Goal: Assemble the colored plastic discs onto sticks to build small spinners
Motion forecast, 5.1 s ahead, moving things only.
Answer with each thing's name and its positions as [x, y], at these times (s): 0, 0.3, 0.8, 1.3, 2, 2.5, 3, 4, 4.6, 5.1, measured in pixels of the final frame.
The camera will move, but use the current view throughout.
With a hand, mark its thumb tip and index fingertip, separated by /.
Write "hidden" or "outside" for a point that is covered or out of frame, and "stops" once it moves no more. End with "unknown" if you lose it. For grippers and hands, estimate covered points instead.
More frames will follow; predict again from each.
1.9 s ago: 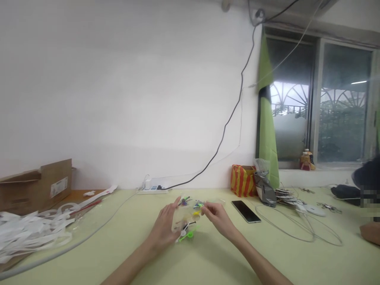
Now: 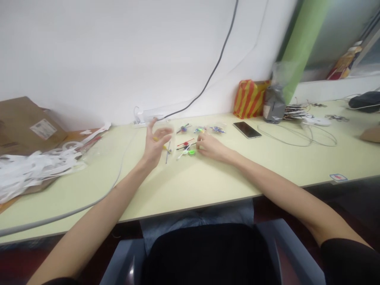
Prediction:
small clear plastic bag: [164, 141] [174, 146] [179, 142] [171, 140] [163, 129] [171, 129] [179, 129] [161, 129] [173, 132] [173, 131]
blue spinner: [168, 152] [172, 161] [172, 162] [168, 158] [166, 140] hidden hidden hidden hidden hidden
yellow spinner: [164, 147] [173, 154] [173, 148] [166, 143] [156, 131] [166, 136] [171, 136] [156, 135] [168, 140] [164, 138]
green spinner: [192, 152] [201, 136] [181, 130] [173, 132] [164, 134] [172, 139] [174, 139] [162, 135] [173, 142] [169, 139]
red spinner: [186, 144] [186, 144] [186, 144] [186, 144] [186, 144] [190, 142] [195, 114] [168, 133] [177, 140] [174, 138]
white spinner: [184, 153] [184, 153] [184, 153] [184, 153] [184, 153] [184, 153] [184, 153] [188, 150] [199, 109] [185, 124]
left hand: [172, 135]/[159, 118] [182, 143]/[172, 121] [184, 149]/[181, 128] [180, 147]/[177, 127] [175, 137]/[176, 136] [181, 142]/[178, 135] [178, 143]/[177, 140] [171, 138]/[168, 133] [178, 145]/[178, 140] [173, 143]/[175, 139]
right hand: [199, 149]/[198, 150] [207, 130]/[203, 134] [188, 125]/[183, 129] [179, 135]/[179, 139] [194, 139]/[192, 133] [196, 139]/[197, 142] [208, 118]/[205, 116] [189, 154]/[199, 154] [204, 119]/[202, 122] [201, 124]/[192, 124]

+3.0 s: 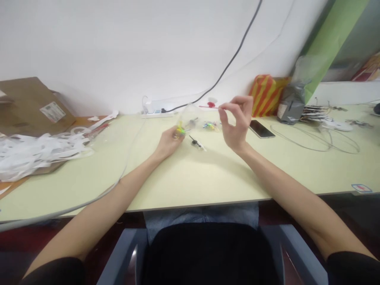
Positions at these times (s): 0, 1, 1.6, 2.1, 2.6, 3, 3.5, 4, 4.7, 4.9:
small clear plastic bag: [188, 122] [170, 120] [182, 124] [182, 124] [184, 130] [185, 129] [170, 122] [174, 132] [176, 134] [181, 137]
yellow spinner: [180, 128] [164, 126] [176, 132] [173, 131] [176, 136] [175, 134] [166, 129] [168, 131] [171, 134] [176, 136]
green spinner: [182, 131] [171, 127] [181, 134] [178, 131] [180, 136] [181, 134] [172, 130] hidden hidden hidden
red spinner: [211, 105] [177, 126] [186, 133] [183, 131] [184, 133] [186, 135] [178, 128] [182, 132] [183, 139] [186, 143]
white spinner: [201, 147] [197, 144] [216, 100] [200, 115] [194, 123] hidden hidden hidden hidden hidden
black spinner: [195, 142] [195, 142] [195, 142] [195, 142] [195, 142] [195, 142] [193, 142] [191, 142] [201, 127] [209, 114]
left hand: [186, 137]/[185, 133] [180, 130]/[177, 125] [186, 138]/[186, 133] [181, 136]/[183, 132] [181, 137]/[181, 137] [184, 137]/[185, 136] [182, 134]/[180, 128] [181, 130]/[183, 134] [184, 135]/[183, 137] [188, 142]/[187, 138]
right hand: [223, 111]/[220, 110] [197, 148]/[207, 150] [218, 112]/[215, 115] [215, 117]/[205, 117] [206, 123]/[198, 125] [205, 126]/[193, 124] [197, 146]/[200, 149] [197, 147]/[201, 149] [207, 126]/[207, 134] [217, 111]/[216, 123]

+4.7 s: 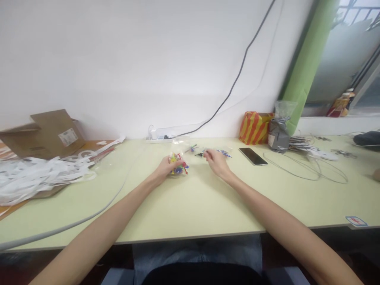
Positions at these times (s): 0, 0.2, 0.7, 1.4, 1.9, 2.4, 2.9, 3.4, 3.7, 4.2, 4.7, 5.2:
small clear plastic bag: [178, 160] [182, 163] [186, 166] [190, 169] [191, 168] [190, 167] [190, 167] [190, 167] [190, 168] [191, 169] stops
blue spinner: [179, 170] [180, 176] [182, 180] [185, 180] [186, 180] [185, 176] [189, 179] [188, 180] [188, 179] [189, 180] stops
yellow spinner: [173, 160] [178, 163] [181, 166] [184, 166] [183, 165] [182, 164] [183, 169] [184, 170] [183, 171] [182, 173] [186, 173] [185, 172]
red spinner: [184, 165] [186, 169] [188, 172] [193, 175] [194, 174] [193, 171] [196, 171] [196, 172] [195, 174] [195, 175] [198, 175] [198, 175]
black spinner: [201, 154] [208, 144] [202, 147] [203, 156] [201, 163] [197, 164] [196, 164] [195, 165] [194, 167] [194, 169] [198, 169] [197, 169]
left hand: [185, 161]/[184, 163] [189, 169]/[188, 164] [191, 175]/[192, 167] [194, 171]/[198, 167] [193, 167]/[197, 164] [190, 162]/[194, 156] [186, 156]/[192, 153] [182, 153]/[189, 153] [181, 152]/[186, 156] [182, 153]/[183, 150] [178, 150]/[182, 150] [181, 152]/[184, 154]
right hand: [206, 153]/[206, 160] [214, 142]/[213, 151] [211, 147]/[208, 154] [206, 147]/[208, 149] [203, 148]/[202, 153] [201, 150]/[205, 140] [198, 154]/[197, 157] [199, 154]/[199, 155] [200, 152]/[202, 156] [201, 153]/[200, 148] [208, 153]/[202, 154] [208, 154]/[202, 156]

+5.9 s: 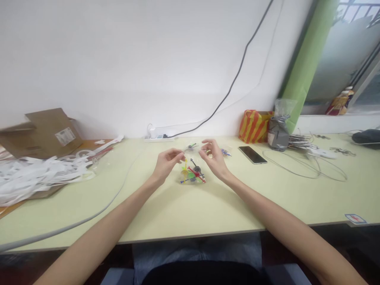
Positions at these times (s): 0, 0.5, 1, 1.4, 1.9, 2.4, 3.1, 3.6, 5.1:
small clear plastic bag: [192, 169] [191, 171] [192, 170] [192, 170] [191, 179] [188, 179] [178, 176] [177, 179] [172, 162]
blue spinner: [190, 180] [189, 181] [189, 181] [189, 183] [189, 189] [188, 190] [174, 184] [171, 185] hidden
yellow spinner: [185, 171] [184, 172] [184, 173] [184, 173] [183, 180] [180, 180] hidden hidden hidden
green spinner: [191, 176] [191, 179] [190, 177] [190, 178] [189, 183] [186, 183] [181, 183] [177, 184] hidden
red spinner: [198, 175] [197, 176] [197, 176] [197, 176] [197, 183] [194, 184] [182, 180] [180, 183] hidden
black spinner: [197, 169] [197, 171] [196, 170] [197, 170] [196, 176] [194, 176] [184, 175] [183, 178] hidden
left hand: [185, 154]/[183, 155] [189, 158]/[188, 158] [188, 157]/[188, 155] [185, 153]/[186, 157] [192, 159]/[192, 161] [188, 160]/[187, 165] [182, 162]/[180, 166] [180, 163]/[180, 167] [183, 166]/[181, 161]
right hand: [200, 151]/[201, 146] [194, 155]/[196, 158] [198, 151]/[199, 154] [197, 152]/[197, 155] [190, 159]/[191, 164] [194, 161]/[192, 165] [193, 168]/[196, 172] [189, 176]/[191, 180] [196, 174]/[189, 177]

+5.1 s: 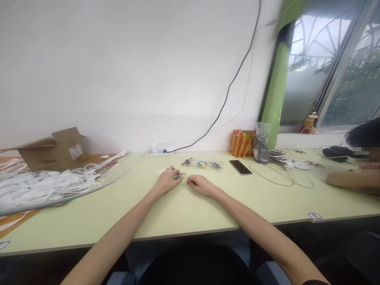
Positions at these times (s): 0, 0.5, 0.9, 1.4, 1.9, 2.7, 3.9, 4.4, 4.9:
small clear plastic bag: [173, 173] [165, 167] [177, 165] [176, 163] [176, 163] [176, 163] [178, 163] [178, 163] [173, 169]
left hand: [181, 177]/[180, 173] [161, 174]/[163, 169] [168, 177]/[173, 168] [169, 176]/[173, 167] [172, 178]/[175, 173] [173, 178]/[176, 173] [174, 173]/[177, 162] [175, 170]/[178, 163] [171, 179]/[175, 170]
right hand: [193, 184]/[187, 187] [193, 184]/[186, 183] [191, 185]/[186, 184] [193, 188]/[191, 186] [195, 187]/[193, 185] [195, 188]/[193, 188] [196, 185]/[196, 184] stops

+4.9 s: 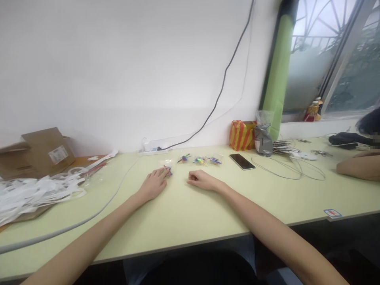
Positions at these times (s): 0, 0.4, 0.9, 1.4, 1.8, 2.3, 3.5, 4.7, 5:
small clear plastic bag: [167, 169] [186, 177] [194, 174] [197, 176] [199, 174] [201, 167] [212, 155] [181, 162] [180, 163]
blue spinner: hidden [191, 184] [197, 176] [203, 177] [203, 172] [204, 166] [201, 175] hidden hidden
yellow spinner: hidden hidden [192, 178] [197, 181] [199, 177] [201, 170] [199, 173] hidden hidden
green spinner: hidden hidden [193, 175] [197, 176] hidden hidden [197, 182] hidden hidden
left hand: [166, 180]/[170, 169] [191, 193]/[195, 171] [186, 184]/[193, 174] [186, 180]/[192, 171] [188, 184]/[192, 172] [189, 186]/[188, 166] [196, 188]/[203, 177] [180, 165]/[187, 160] [171, 160]/[178, 161]
right hand: [188, 183]/[192, 183] [192, 179]/[196, 180] [203, 168]/[206, 170] [205, 171]/[202, 164] [204, 167]/[206, 160] [207, 156]/[211, 149] [220, 147]/[224, 140] [192, 169]/[183, 169] [191, 175]/[180, 175]

